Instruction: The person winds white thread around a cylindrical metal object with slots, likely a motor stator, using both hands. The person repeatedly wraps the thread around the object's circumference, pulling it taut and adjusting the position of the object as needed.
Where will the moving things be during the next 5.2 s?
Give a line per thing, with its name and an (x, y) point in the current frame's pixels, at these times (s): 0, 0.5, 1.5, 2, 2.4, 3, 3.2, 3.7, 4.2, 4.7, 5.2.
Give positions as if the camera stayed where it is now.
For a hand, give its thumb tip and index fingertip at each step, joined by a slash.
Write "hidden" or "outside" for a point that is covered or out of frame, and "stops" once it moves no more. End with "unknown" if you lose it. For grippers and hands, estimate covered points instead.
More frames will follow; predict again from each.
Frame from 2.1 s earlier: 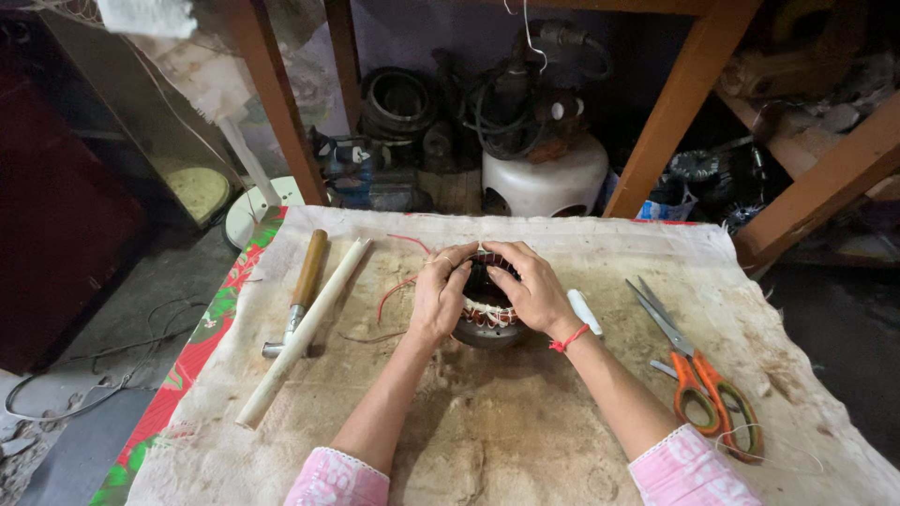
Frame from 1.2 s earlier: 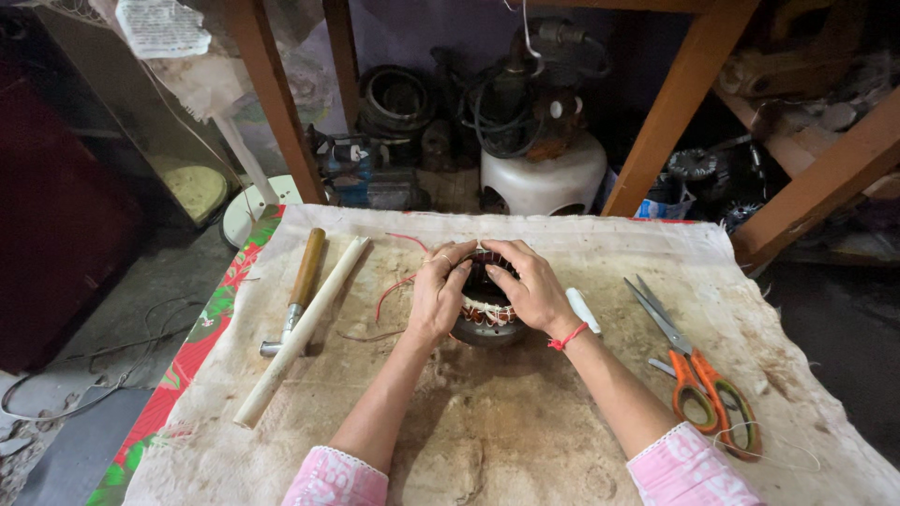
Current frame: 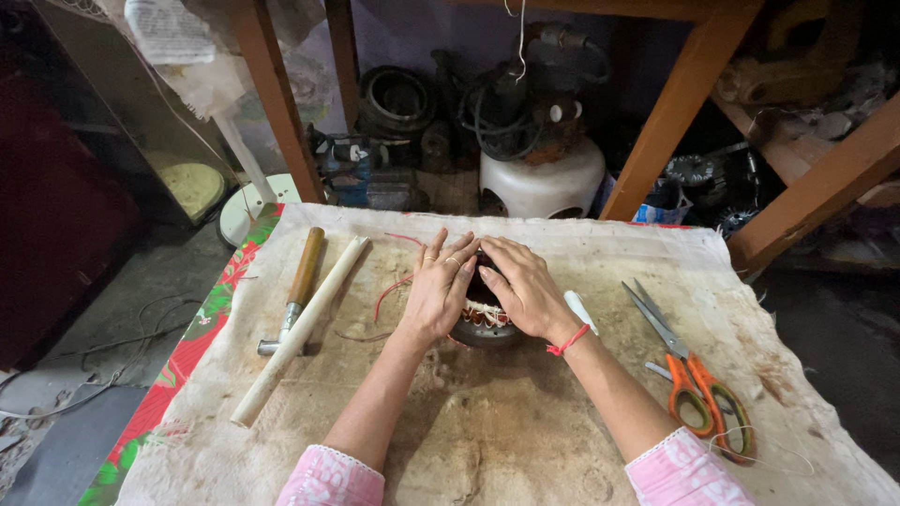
white binding thread: (733, 433) (733, 433) (733, 433) (733, 433) (733, 433) (505, 337) (507, 315) (490, 294) (606, 375) (536, 399) (504, 307)
left hand: (471, 262)/(477, 239) (468, 262)/(474, 238) (454, 262)/(431, 247) (463, 284)/(439, 262) (454, 274)/(462, 252) (486, 347)/(497, 287) (488, 330)/(498, 302) (492, 342)/(487, 317) (469, 338)/(466, 324) (475, 341)/(484, 317) (487, 346)/(479, 326)
right hand: (483, 270)/(485, 240) (485, 266)/(481, 242) (521, 257)/(518, 254) (494, 260)/(487, 252) (507, 288)/(514, 267) (506, 357)/(507, 366) (515, 293)/(512, 318) (486, 264)/(486, 291) (461, 318)/(467, 338) (454, 375)/(450, 378) (490, 246)/(492, 275)

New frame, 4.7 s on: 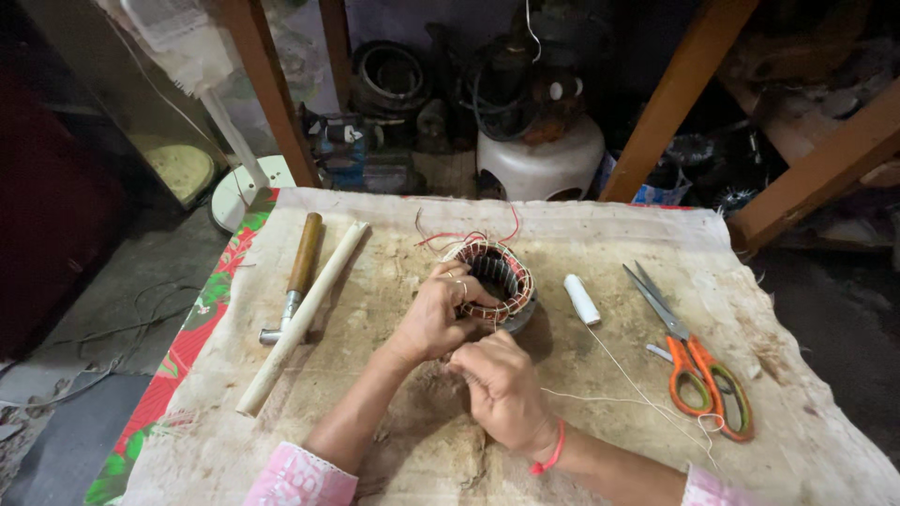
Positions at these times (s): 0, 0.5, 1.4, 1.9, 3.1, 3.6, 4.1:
white binding thread: (548, 391) (511, 292) (601, 366) (502, 276) (516, 288) (509, 290) (604, 379)
left hand: (481, 329)/(490, 305) (494, 333)/(485, 313) (491, 334)/(478, 312) (500, 328)/(482, 312) (492, 331)/(494, 314) stops
right hand: (462, 365)/(458, 368) (497, 232)/(499, 261) (487, 312)/(482, 326) (491, 218)/(495, 245) (496, 220)/(498, 250) (473, 367)/(467, 366) (512, 329)/(513, 331)

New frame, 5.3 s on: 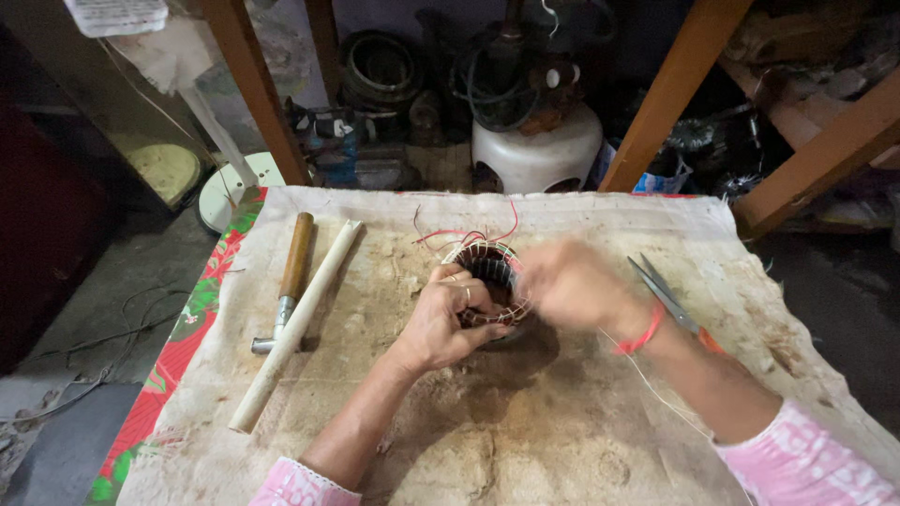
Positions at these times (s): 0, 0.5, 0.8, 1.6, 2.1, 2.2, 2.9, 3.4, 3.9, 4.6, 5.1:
white binding thread: (638, 372) (526, 287) (518, 273) (498, 300) (502, 282) (502, 278) (509, 289) (509, 300) (506, 298) (499, 292) (503, 281)
left hand: (501, 337)/(486, 320) (497, 335)/(491, 314) (502, 342)/(494, 317) (498, 345)/(483, 293) (486, 348)/(487, 315) (486, 347)/(484, 314) (485, 340)/(484, 313) (495, 346)/(485, 314) (493, 343)/(484, 317) (491, 342)/(487, 305) (483, 328)/(485, 320)
right hand: (527, 287)/(543, 282) (534, 300)/(536, 295) (515, 288)/(520, 286) (501, 323)/(508, 314) (502, 297)/(511, 293) (501, 292)/(510, 288) (516, 314)/(514, 295) (513, 329)/(523, 308) (513, 325)/(520, 311) (510, 304)/(507, 289) (512, 296)/(509, 279)

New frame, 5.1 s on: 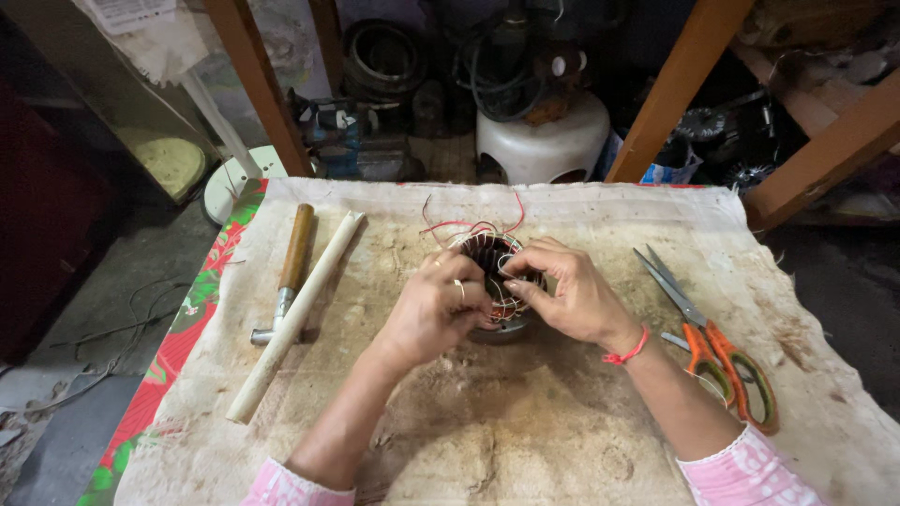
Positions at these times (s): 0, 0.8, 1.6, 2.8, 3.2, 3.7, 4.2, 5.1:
white binding thread: (502, 274) (503, 277) (506, 279) (496, 311) (491, 307) (494, 305) (498, 297) (506, 301)
left hand: (482, 322)/(483, 313) (489, 345)/(493, 327) (475, 331)/(482, 322) (471, 323)/(466, 306) (468, 333)/(481, 298) (475, 330)/(474, 303) (476, 334)/(492, 325) (477, 335)/(484, 319)
right hand: (511, 289)/(508, 272) (508, 288)/(512, 278) (510, 301)/(510, 281) (497, 343)/(512, 318) (479, 340)/(501, 305) (502, 328)/(507, 310) (508, 310)/(511, 296) (511, 297)/(513, 293)

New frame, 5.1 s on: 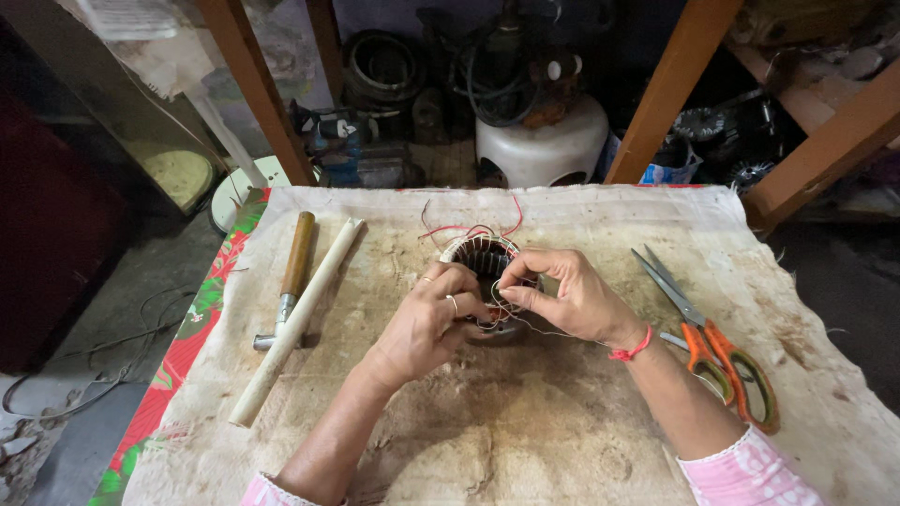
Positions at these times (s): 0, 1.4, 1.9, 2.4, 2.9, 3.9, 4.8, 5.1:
white binding thread: (501, 301) (478, 319) (481, 309) (480, 312) (487, 278) (523, 242) (513, 329) (481, 298)
left hand: (473, 335)/(479, 319) (465, 300)/(471, 284) (470, 304)/(477, 295) (469, 306)/(478, 295) (492, 300)/(489, 291) (482, 252)/(481, 263) (472, 245)/(472, 253) (468, 248)/(468, 256)
right hand: (506, 297)/(508, 293) (479, 320)/(482, 307) (480, 323)/(480, 291) (490, 304)/(495, 301) (479, 260)/(487, 268) (570, 200)/(578, 197) (509, 322)/(504, 328) (481, 283)/(483, 273)

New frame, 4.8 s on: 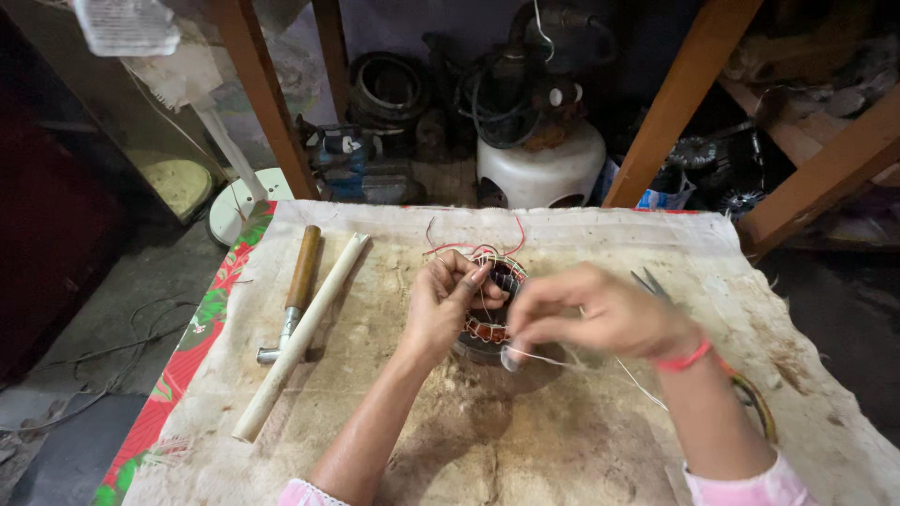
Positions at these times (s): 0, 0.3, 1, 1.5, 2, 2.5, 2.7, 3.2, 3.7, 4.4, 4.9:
white binding thread: (523, 351) (490, 320) (488, 290) (520, 297) (521, 312) (494, 323) (507, 339) (509, 336) (522, 341) (512, 332) (508, 330)
left hand: (481, 268)/(480, 275) (476, 270)/(477, 278) (481, 278)/(480, 280) (481, 282)/(483, 282) (482, 272)/(483, 281) (480, 267)/(480, 278) (482, 270)/(480, 279) (494, 278)/(496, 285) (508, 310)/(491, 243) (488, 308)/(489, 305) (497, 320)/(485, 313)
right hand: (522, 345)/(517, 351) (493, 305)/(495, 296) (494, 299)/(498, 290) (551, 281)/(553, 276) (551, 311)/(550, 317) (505, 321)/(495, 324) (495, 303)/(505, 294) (495, 294)/(509, 281) (506, 288)/(520, 267) (512, 286)/(512, 266) (510, 286)/(512, 272)

